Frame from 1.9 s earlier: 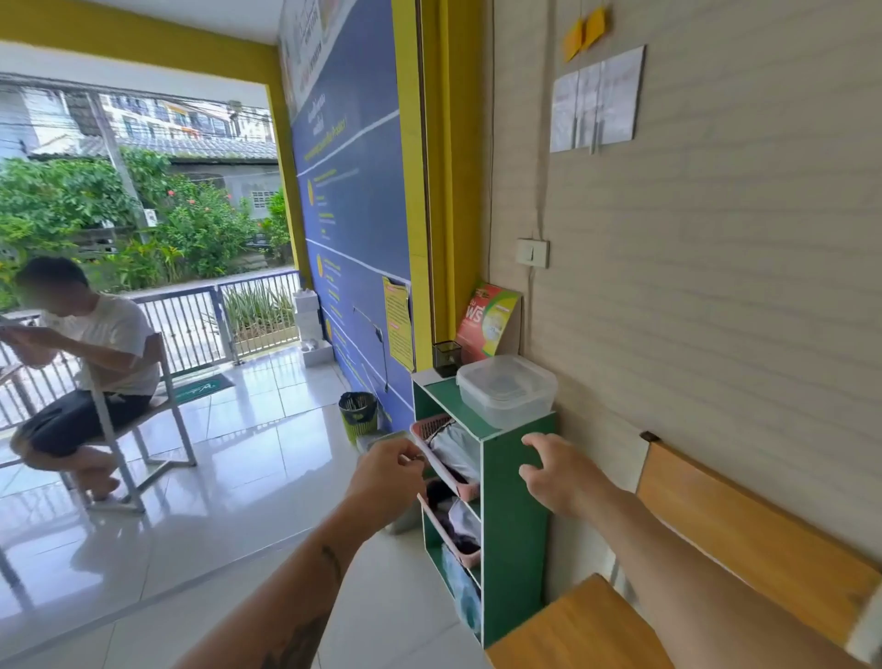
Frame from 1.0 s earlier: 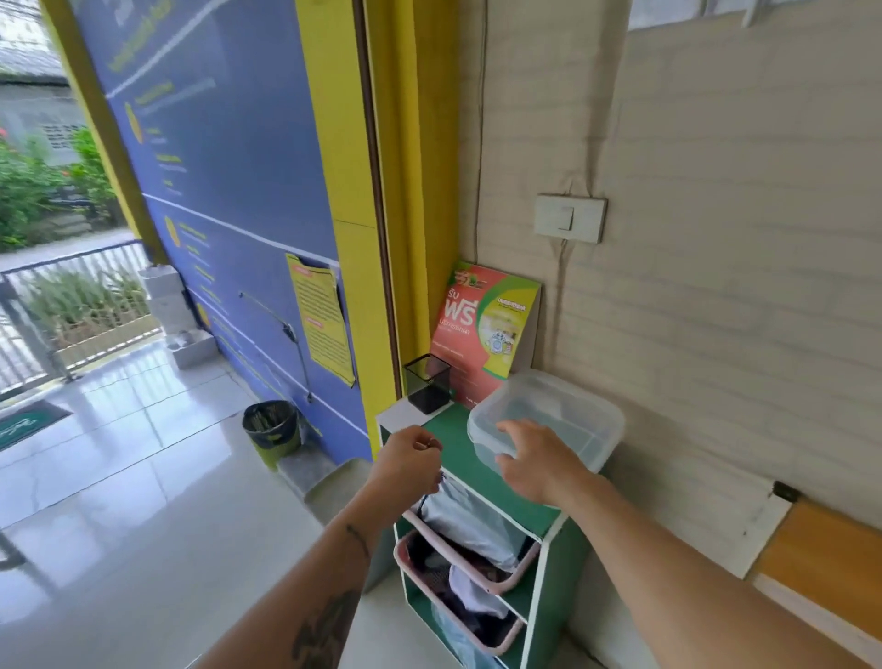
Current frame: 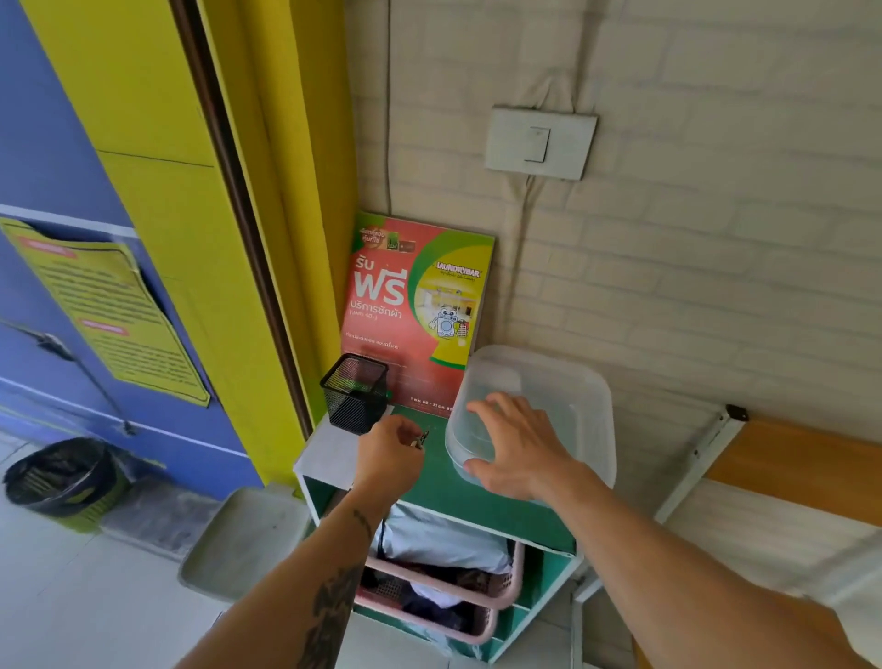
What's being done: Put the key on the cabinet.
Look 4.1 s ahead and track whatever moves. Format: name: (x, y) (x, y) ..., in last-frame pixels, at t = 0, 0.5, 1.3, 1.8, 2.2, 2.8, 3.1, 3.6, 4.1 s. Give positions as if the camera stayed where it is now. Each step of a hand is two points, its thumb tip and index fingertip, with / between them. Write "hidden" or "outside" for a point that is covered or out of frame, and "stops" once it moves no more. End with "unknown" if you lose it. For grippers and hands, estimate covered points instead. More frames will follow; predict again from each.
bunch of metal keys: (418, 440) (423, 456) hidden hidden hidden (418, 461) stops
clear plastic box lid: (535, 414) (535, 414) (532, 417) (529, 417) (528, 415) (526, 412) (527, 413) (533, 416) (554, 411)
left hand: (415, 449)/(420, 434) (404, 452)/(417, 443) (440, 450)/(449, 431) (441, 455)/(449, 435) (441, 455)/(447, 436) (424, 418)/(439, 411) (465, 389)/(466, 373) (482, 394)/(469, 366) (515, 396)/(496, 356)
right hand: (467, 463)/(472, 409) (467, 464)/(469, 404) (467, 465)/(480, 418) (467, 464)/(483, 430) (468, 453)/(484, 425) (486, 434)/(497, 391) (574, 414)/(596, 383) (571, 403)/(592, 381) (607, 413)/(625, 388)

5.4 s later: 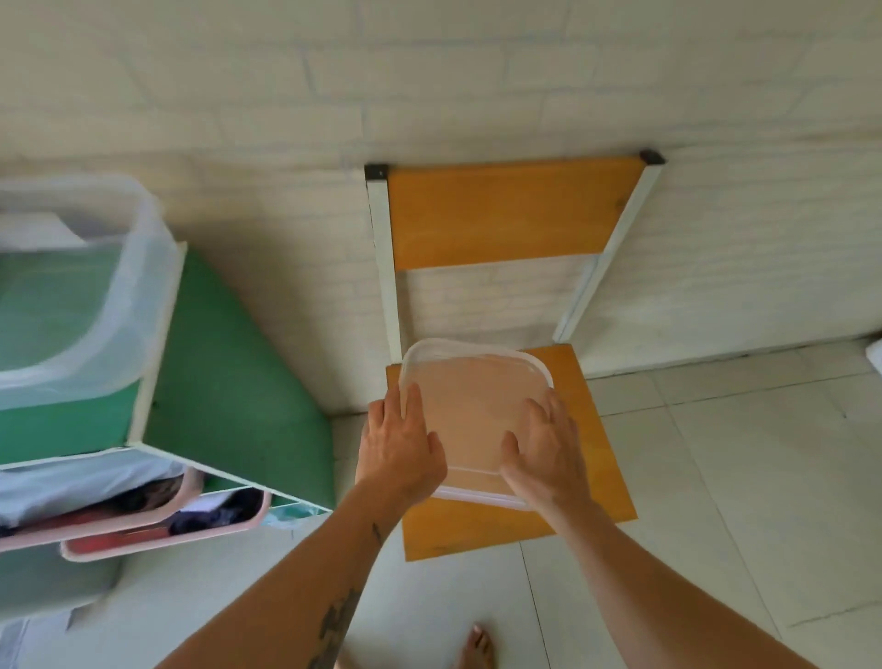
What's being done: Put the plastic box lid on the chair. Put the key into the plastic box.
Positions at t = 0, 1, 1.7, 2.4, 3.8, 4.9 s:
clear plastic box lid: (475, 418) (472, 432) (465, 435) stops
left hand: (433, 427)/(416, 378) (436, 440)/(432, 406) (196, 393)/(237, 344) outside outside outside/(18, 252)
right hand: (508, 433)/(528, 401) (489, 432)/(502, 401) (331, 317)/(345, 260) outside/(57, 201) (84, 285)/(93, 207) (101, 303)/(106, 210)

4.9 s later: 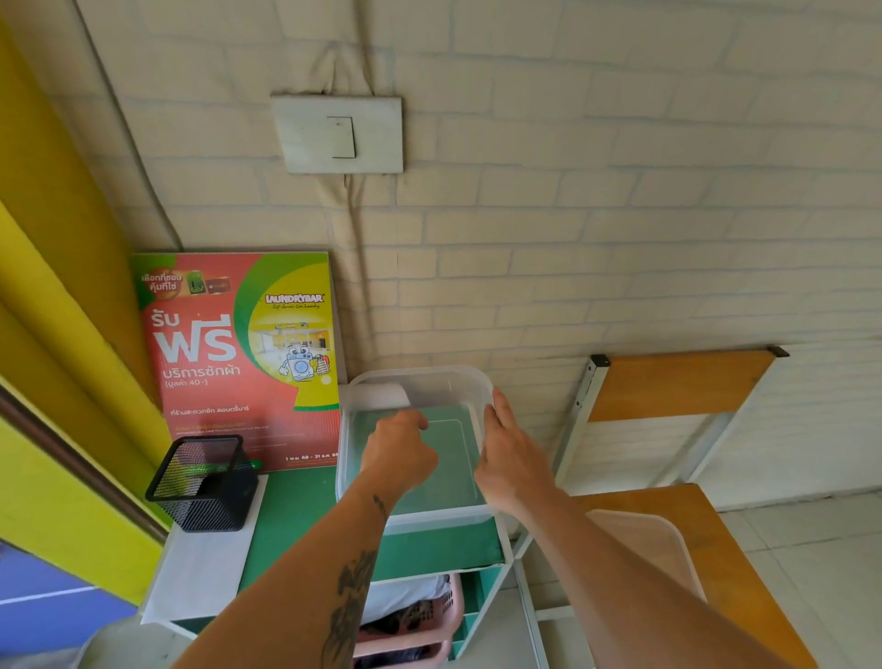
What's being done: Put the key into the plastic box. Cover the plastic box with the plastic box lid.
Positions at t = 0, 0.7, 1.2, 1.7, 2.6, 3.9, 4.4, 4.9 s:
clear plastic box lid: (641, 559) (641, 559) (641, 559) (641, 559) (645, 570) (661, 421) (470, 422) (429, 433)
left hand: (418, 453)/(425, 422) (412, 428)/(431, 418) (567, 462)/(595, 451) (663, 549)/(664, 535) (617, 590)/(601, 552) (605, 435)/(571, 383) (409, 430)/(381, 382) (375, 451)/(354, 405)
right hand: (483, 458)/(486, 398) (490, 431)/(491, 392) (649, 471)/(640, 441) (745, 568)/(723, 538) (673, 582)/(682, 555) (733, 430)/(705, 389) (523, 423)/(527, 385) (469, 436)/(483, 396)

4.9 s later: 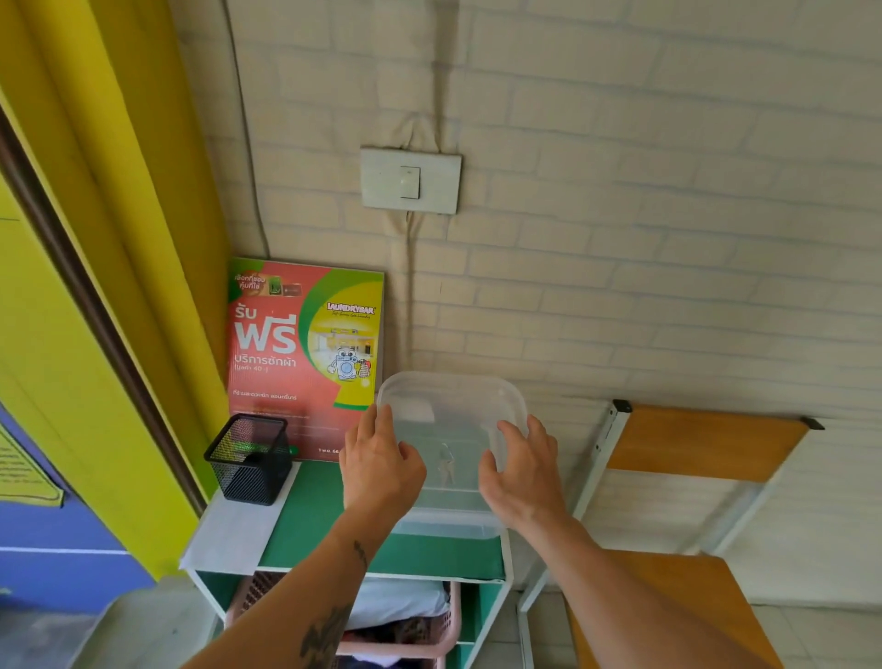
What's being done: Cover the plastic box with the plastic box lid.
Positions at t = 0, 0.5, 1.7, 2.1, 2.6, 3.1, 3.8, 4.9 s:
left hand: (400, 448)/(387, 407) (400, 452)/(385, 411) (407, 443)/(388, 404) (408, 442)/(389, 404) (402, 441)/(389, 411) (429, 428)/(417, 390) (419, 422)/(414, 388) (412, 428)/(410, 396)
right hand: (486, 448)/(503, 416) (474, 455)/(497, 421) (486, 451)/(497, 421) (487, 449)/(497, 419) (487, 443)/(497, 418) (463, 435)/(476, 399) (497, 425)/(501, 389) (491, 425)/(497, 387)

